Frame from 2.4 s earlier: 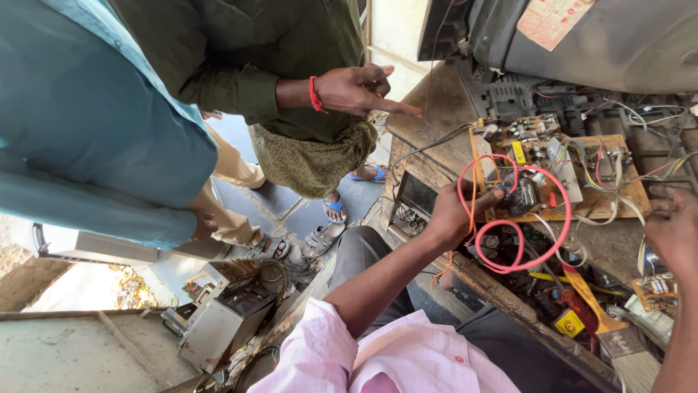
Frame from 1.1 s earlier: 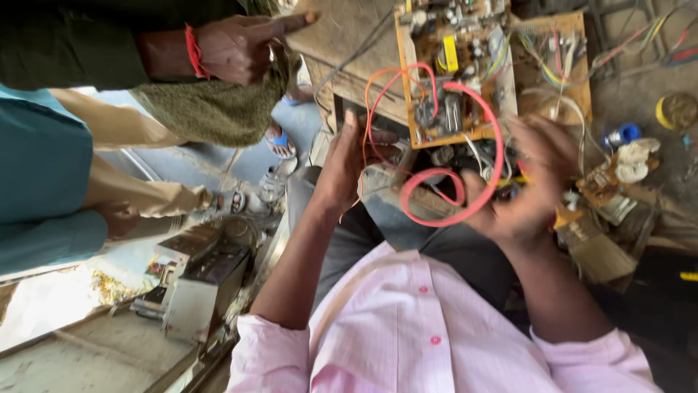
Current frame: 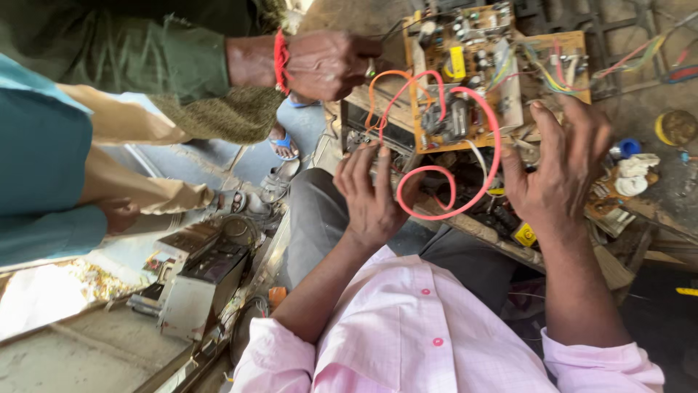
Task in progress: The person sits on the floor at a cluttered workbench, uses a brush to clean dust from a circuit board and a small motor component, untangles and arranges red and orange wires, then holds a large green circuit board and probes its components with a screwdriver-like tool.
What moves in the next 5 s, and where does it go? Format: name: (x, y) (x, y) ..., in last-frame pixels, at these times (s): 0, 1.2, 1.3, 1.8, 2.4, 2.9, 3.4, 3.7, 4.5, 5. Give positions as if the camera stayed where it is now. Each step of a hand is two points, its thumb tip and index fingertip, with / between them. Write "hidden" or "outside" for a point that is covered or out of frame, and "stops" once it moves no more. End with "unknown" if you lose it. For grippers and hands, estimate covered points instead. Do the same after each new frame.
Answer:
large green circuit board with attached wires: (493, 82) (493, 82) (493, 82) (520, 97) (579, 99) (578, 99) (551, 81) (573, 104) (566, 86) (572, 78)
left hand: (417, 175)/(386, 147) (406, 143)/(413, 117) (407, 144)/(420, 116) (419, 148)/(445, 100) (467, 132)/(482, 23) (466, 95)/outside (461, 7)/outside (474, 35)/(453, 55) (483, 21)/(476, 45) (472, 21)/(472, 39)
right hand: (505, 144)/(542, 108) (592, 166)/(611, 125) (591, 162)/(605, 118) (616, 150)/(619, 110) (687, 111)/(697, 109) (677, 113)/(692, 99) (645, 104)/(662, 92) (675, 100)/outside (665, 74)/(697, 50) (475, 125)/(518, 86)

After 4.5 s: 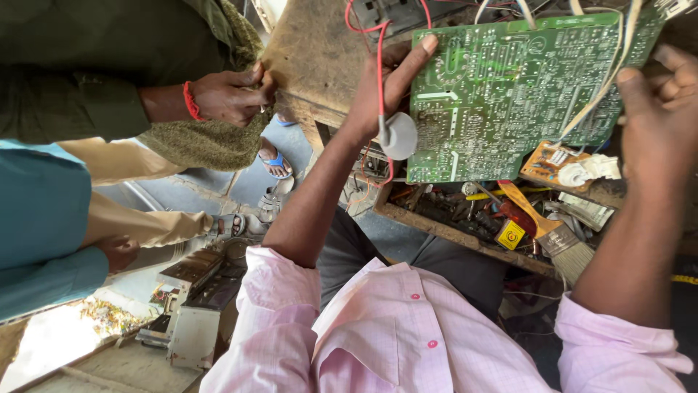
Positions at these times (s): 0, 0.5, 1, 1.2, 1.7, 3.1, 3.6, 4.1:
paintbrush with yellow handle: (549, 229) (549, 229) (549, 229) (549, 229) (549, 229) (573, 222) (551, 202) (571, 212)
left hand: (428, 47)/(430, 65) (418, 47)/(426, 59) (425, 89)/(428, 47) stops
right hand: (621, 73)/(651, 46) (439, 142)/(472, 103) (419, 136)/(449, 89) (419, 135)/(448, 87) (423, 139)/(441, 63) (581, 237)/(600, 223) (531, 231)/(542, 219) (452, 247)/(470, 236)

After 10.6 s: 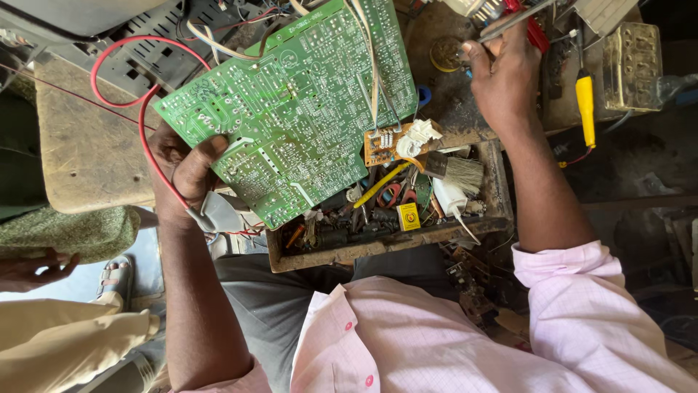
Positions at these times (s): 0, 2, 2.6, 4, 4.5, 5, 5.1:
large green circuit board with attached wires: (300, 109) (304, 133) (301, 136) (301, 121) (296, 122) (334, 119) (331, 121)
long screwdriver with red handle: (534, 11) hidden (524, 106) (488, 66) (562, 62) (512, 192) (503, 203)
left hand: (219, 143)/(209, 110) (422, 216)/(485, 216) (422, 230)/(469, 252) (220, 145)/(214, 110) (216, 145)/(211, 109) (234, 124)/(236, 134) (241, 120)/(244, 131)
right hand: (473, 45)/(494, 20) (515, 71)/(566, 49) (526, 122)/(522, 123) (507, 109)/(510, 97) (573, 69)/(560, 74) (518, 193)/(500, 202) (484, 225)/(478, 219)

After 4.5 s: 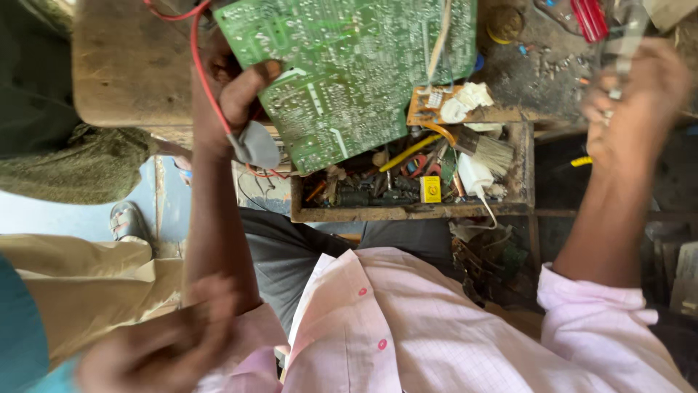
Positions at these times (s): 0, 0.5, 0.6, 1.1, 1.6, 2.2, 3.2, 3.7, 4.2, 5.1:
large green circuit board with attached wires: (351, 63) (383, 72) (378, 75) (380, 39) (374, 38) (358, 36) (360, 33) stops
long screwdriver with red handle: (627, 49) (553, 173) (543, 183) (557, 161) (509, 100) (458, 121) (449, 132) (452, 132) (451, 134) (445, 130)
left hand: (268, 72)/(266, 34) (279, 60)/(276, 73) (285, 58)/(284, 73) (283, 55)/(278, 22) (279, 59)/(263, 8) stops
right hand: (636, 58)/(622, 62) (560, 174)/(537, 182) (519, 202)/(511, 197) (521, 164)/(528, 160) (434, 85)/(439, 80) (371, 73)/(390, 64) (368, 78)/(382, 73) (368, 79)/(382, 77) (367, 79)/(379, 75) (367, 72)/(379, 65)

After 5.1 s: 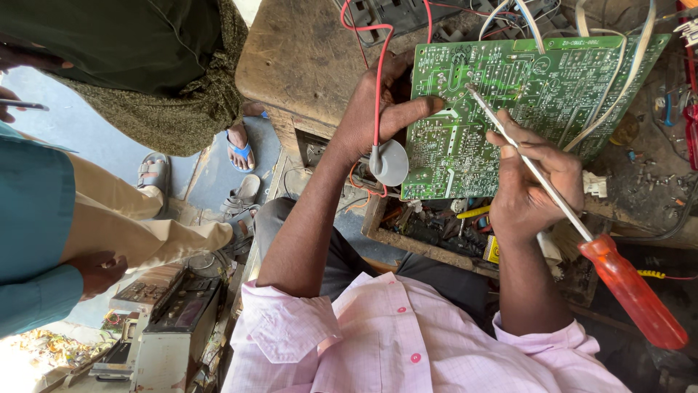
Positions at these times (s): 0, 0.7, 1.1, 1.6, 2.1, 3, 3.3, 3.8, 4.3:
large green circuit board with attached wires: (523, 111) (522, 111) (521, 111) (513, 115) (484, 121) (485, 121) (486, 121) (506, 117) (524, 115)
long screwdriver with red handle: (576, 222) (570, 217) (560, 221) (678, 294) outside outside outside outside (559, 236)
left hand: (438, 106)/(433, 60) (436, 108)/(433, 62) (437, 108)/(435, 62) (432, 108)/(425, 73) (420, 112)/(418, 72) (417, 112)/(417, 67) (419, 112)/(418, 67) (431, 107)/(426, 65) (433, 106)/(433, 61)
right hand: (512, 145)/(529, 143) (510, 144)/(516, 147) (505, 147)/(512, 155) (659, 262)/(660, 243) outside (665, 134)/(690, 134) (678, 140)/outside outside (506, 154)/(521, 159)

